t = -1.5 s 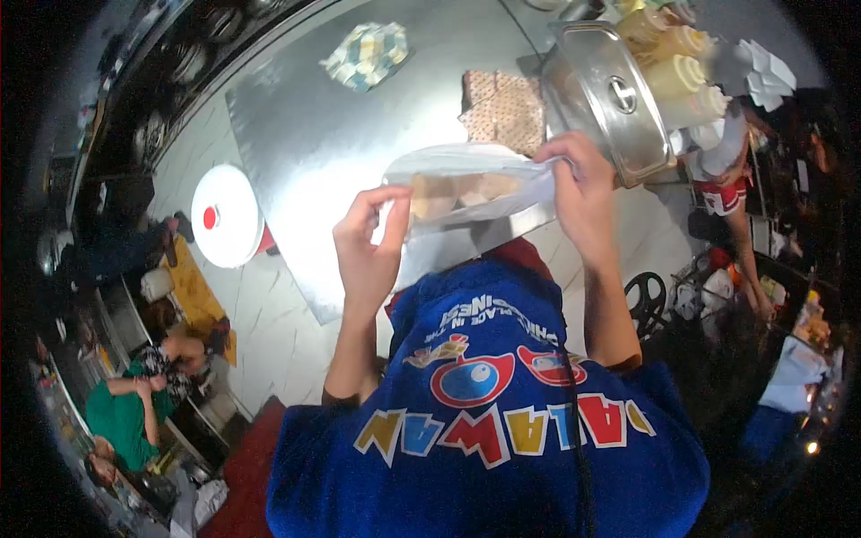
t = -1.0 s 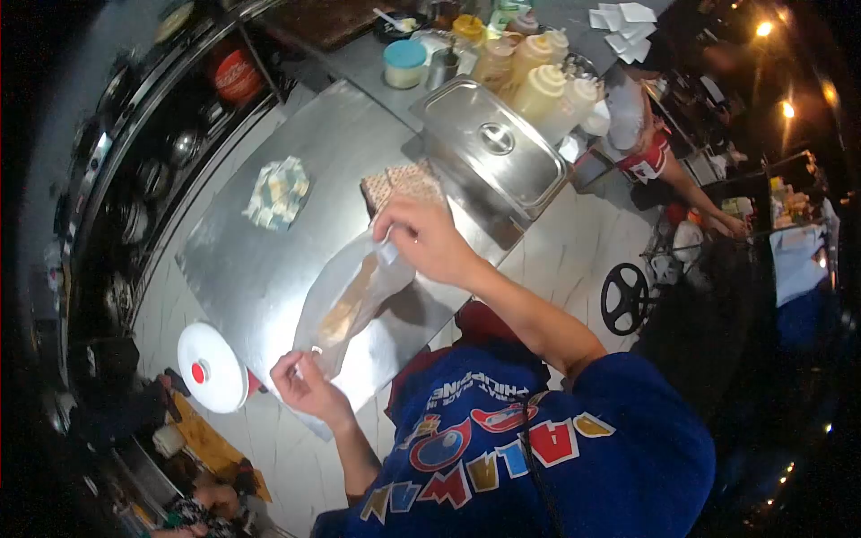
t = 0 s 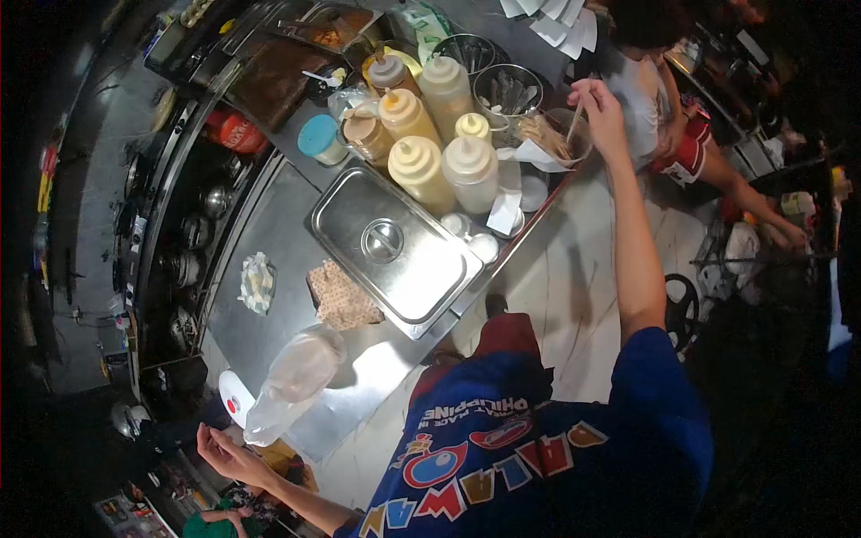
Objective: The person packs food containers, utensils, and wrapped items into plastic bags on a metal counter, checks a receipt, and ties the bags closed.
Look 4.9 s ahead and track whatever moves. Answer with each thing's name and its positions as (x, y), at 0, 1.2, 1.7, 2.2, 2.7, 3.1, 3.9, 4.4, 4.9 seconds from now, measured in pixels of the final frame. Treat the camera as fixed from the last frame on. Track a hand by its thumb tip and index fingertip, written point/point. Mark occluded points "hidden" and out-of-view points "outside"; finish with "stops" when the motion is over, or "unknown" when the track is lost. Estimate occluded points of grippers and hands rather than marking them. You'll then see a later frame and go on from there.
translucent plastic bag of food containers: (296, 377) (296, 377) (296, 377) (305, 366) (309, 359) (298, 367) (290, 378) stops
wrapped wooden chopsticks: (576, 121) (368, 394) (240, 409) (292, 369) (289, 372) (288, 379) (276, 398) stops
left hand: (212, 432)/(201, 424) (384, 411)/(379, 385) (252, 434)/(232, 426) (290, 398)/(257, 385) (286, 397)/(266, 384) (250, 416)/(235, 405) (234, 413)/(217, 401) unknown
right hand: (578, 92)/(573, 85) (332, 458)/(304, 410) (236, 432)/(243, 423) (301, 384)/(285, 371) (295, 384)/(284, 373) (290, 385)/(292, 380) (281, 423)/(275, 412) (566, 159)/(556, 166) (591, 312)/(587, 315)

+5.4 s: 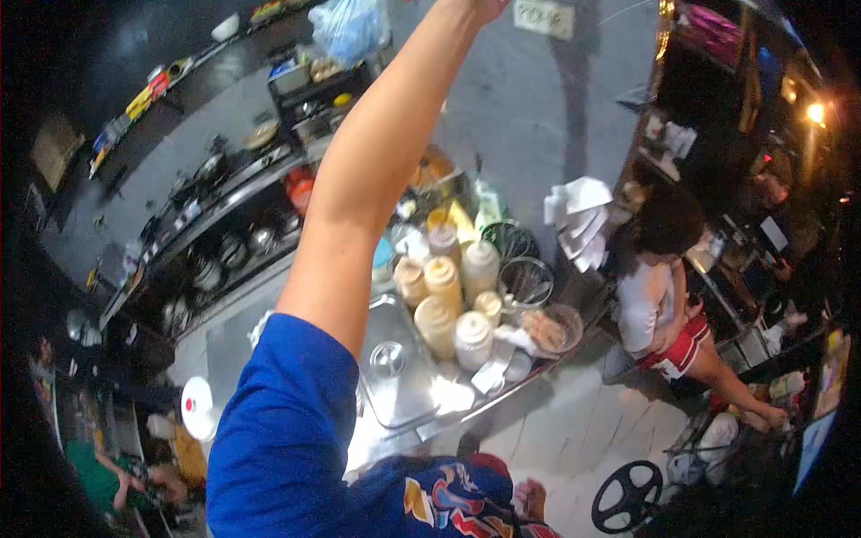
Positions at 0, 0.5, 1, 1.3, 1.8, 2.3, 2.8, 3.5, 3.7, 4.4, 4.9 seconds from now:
translucent plastic bag of food containers: (263, 416) (263, 416) (263, 416) (263, 416) (266, 416) (262, 417) (262, 417) (262, 417) (262, 417) (267, 418) (245, 425)
white paper receipt: (437, 183) (326, 415) (239, 466) (225, 471) (305, 485) (295, 467) (287, 480) (274, 454) (275, 451) hidden hidden
left hand: outside (306, 397)/(309, 392) (217, 451)/(224, 452) (204, 455)/(211, 456) (264, 432)/(264, 419) (249, 444)/(250, 438) (272, 466)/(275, 461) (261, 437)/(261, 433) (261, 435)/(260, 431) (265, 440)/(255, 434) (225, 429)/(219, 416)
right hand: (534, 474)/(525, 475) (367, 420)/(371, 411) (229, 453)/(236, 456) (216, 458)/(221, 462) (294, 476)/(294, 474) (286, 457)/(286, 454) (275, 469)/(276, 465) (268, 443)/(272, 441) (272, 441)/(277, 440) (291, 451)/(296, 449) (276, 392)/(278, 397)

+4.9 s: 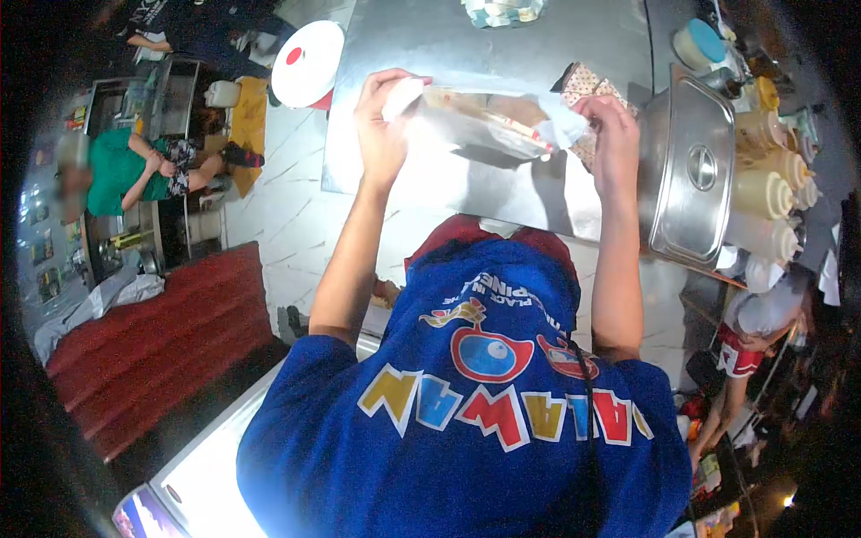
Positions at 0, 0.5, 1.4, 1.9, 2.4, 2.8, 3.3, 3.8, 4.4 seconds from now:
translucent plastic bag of food containers: (491, 121) (473, 101) (469, 108) (474, 113) (462, 113) (484, 112) (472, 110) (475, 107) (458, 97)
wrapped wooden chopsticks: (503, 126) (465, 97) (502, 112) (499, 124) (486, 118) (471, 111) hidden hidden (449, 96)
left hand: (421, 108)/(425, 82) (420, 90)/(429, 76) (503, 196)/(512, 145) (503, 215)/(514, 171) (495, 201)/(511, 179) (431, 84)/(433, 69) (486, 72)/(495, 66) (425, 48)/(455, 33) (373, 71)/(361, 51)
right hand: (587, 102)/(579, 108) (528, 151)/(525, 118) (533, 121)/(540, 119) (523, 137)/(532, 133) (510, 122)/(514, 112) (559, 126)/(576, 113) (496, 69)/(497, 79) (545, 87)/(544, 100) (581, 105)/(569, 109)

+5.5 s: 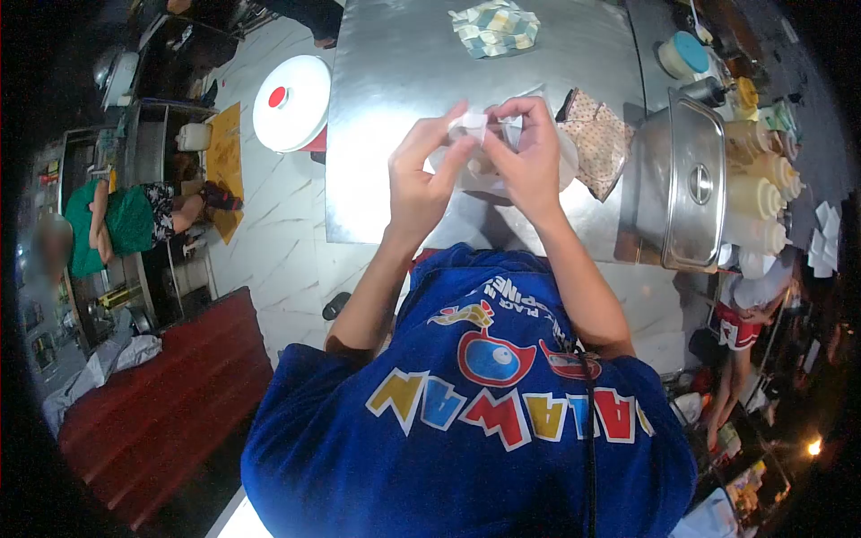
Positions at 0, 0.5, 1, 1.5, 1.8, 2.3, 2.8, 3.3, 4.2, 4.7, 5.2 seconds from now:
translucent plastic bag of food containers: (495, 161) (504, 150) (517, 150) (497, 144) (506, 156) (500, 149) (503, 155) (500, 156) (500, 155) (501, 156) (508, 155)
left hand: (475, 145)/(468, 123) (474, 138)/(472, 117) (528, 161)/(507, 108) (507, 157)/(492, 109) (489, 143)/(490, 122) (493, 126)/(498, 111) (496, 128)/(506, 115) (497, 153)/(504, 135) (462, 159)/(459, 152) (457, 144)/(454, 141) (481, 134)/(479, 132)
right hand: (485, 130)/(498, 110) (511, 150)/(509, 121) (564, 186)/(564, 132) (531, 154)/(530, 116) (509, 146)/(502, 127) (519, 141)/(501, 111) (512, 150)/(517, 125) (510, 137)/(523, 141) (554, 157)/(555, 162) (553, 143)/(553, 149) (543, 132)/(547, 138)

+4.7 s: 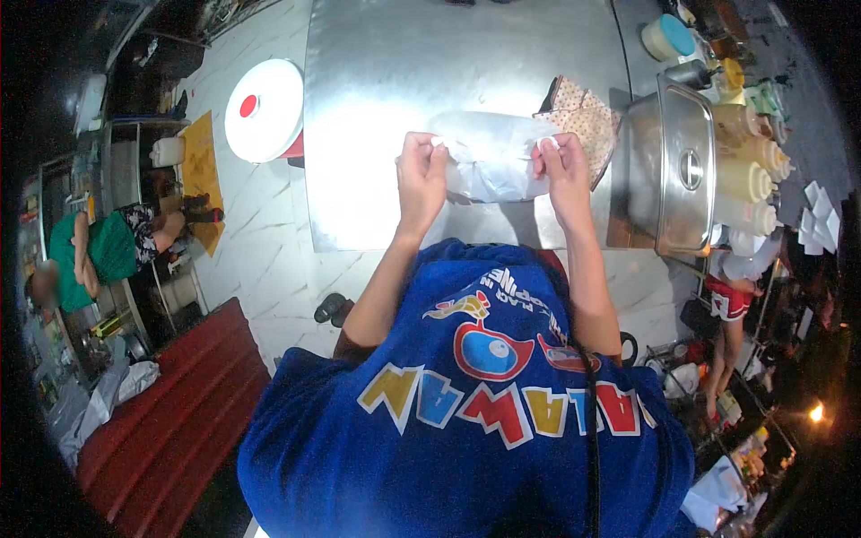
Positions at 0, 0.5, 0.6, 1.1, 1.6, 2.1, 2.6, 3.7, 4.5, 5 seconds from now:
translucent plastic bag of food containers: (491, 156) (499, 154) (491, 155) (505, 169) (558, 185) (540, 195) (513, 196) (523, 218) (494, 197) (518, 190)
left hand: (445, 146)/(441, 142) (471, 136)/(468, 134) (468, 130)/(467, 133) (507, 143)/(506, 136) (505, 133)/(508, 127) (503, 126)/(501, 112) (506, 129)/(493, 139) (519, 141)/(519, 132) (521, 124)/(522, 116) (501, 137)/(495, 134)
right hand: (544, 140)/(544, 145) (535, 129)/(539, 135) (533, 131)/(537, 135) (520, 125)/(522, 116) (515, 143)/(522, 126) (515, 138)/(512, 134) (524, 142)/(521, 139) (532, 142)/(526, 149) (522, 146)/(526, 132) (519, 149)/(525, 139)

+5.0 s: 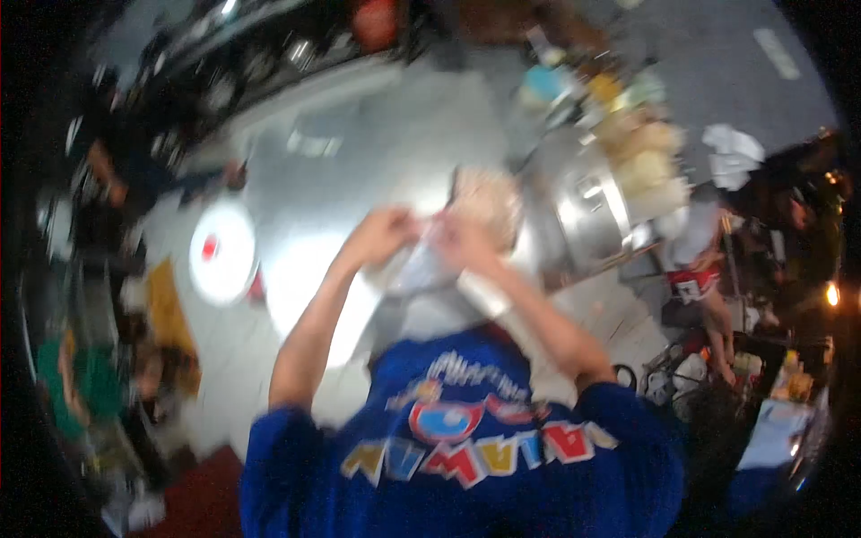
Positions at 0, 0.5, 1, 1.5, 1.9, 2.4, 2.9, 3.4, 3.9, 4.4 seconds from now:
translucent plastic bag of food containers: (417, 262) (435, 261) (370, 274) (490, 305) (696, 414) (612, 348) (580, 292) (654, 321) hidden hidden
white paper receipt: hidden hidden (398, 299) (439, 311) (559, 365) (497, 333) hidden hidden hidden hidden
left hand: (415, 233)/(411, 232) (422, 231)/(422, 227) (315, 232)/(317, 227) (424, 258)/(437, 250) (558, 318)/(582, 316) (467, 299)/(478, 284) (391, 256)/(389, 242) (669, 329)/(670, 329) (744, 407)/(744, 405) (778, 423)/(779, 417)
right hand: (431, 237)/(435, 227) (428, 233)/(432, 232) (426, 226)/(430, 238) (599, 268)/(585, 285) (673, 369)/(662, 372) (573, 306)/(566, 313) (521, 260)/(518, 262) (586, 341)/(578, 345) (619, 435)/(615, 433) (605, 444)/(601, 442)

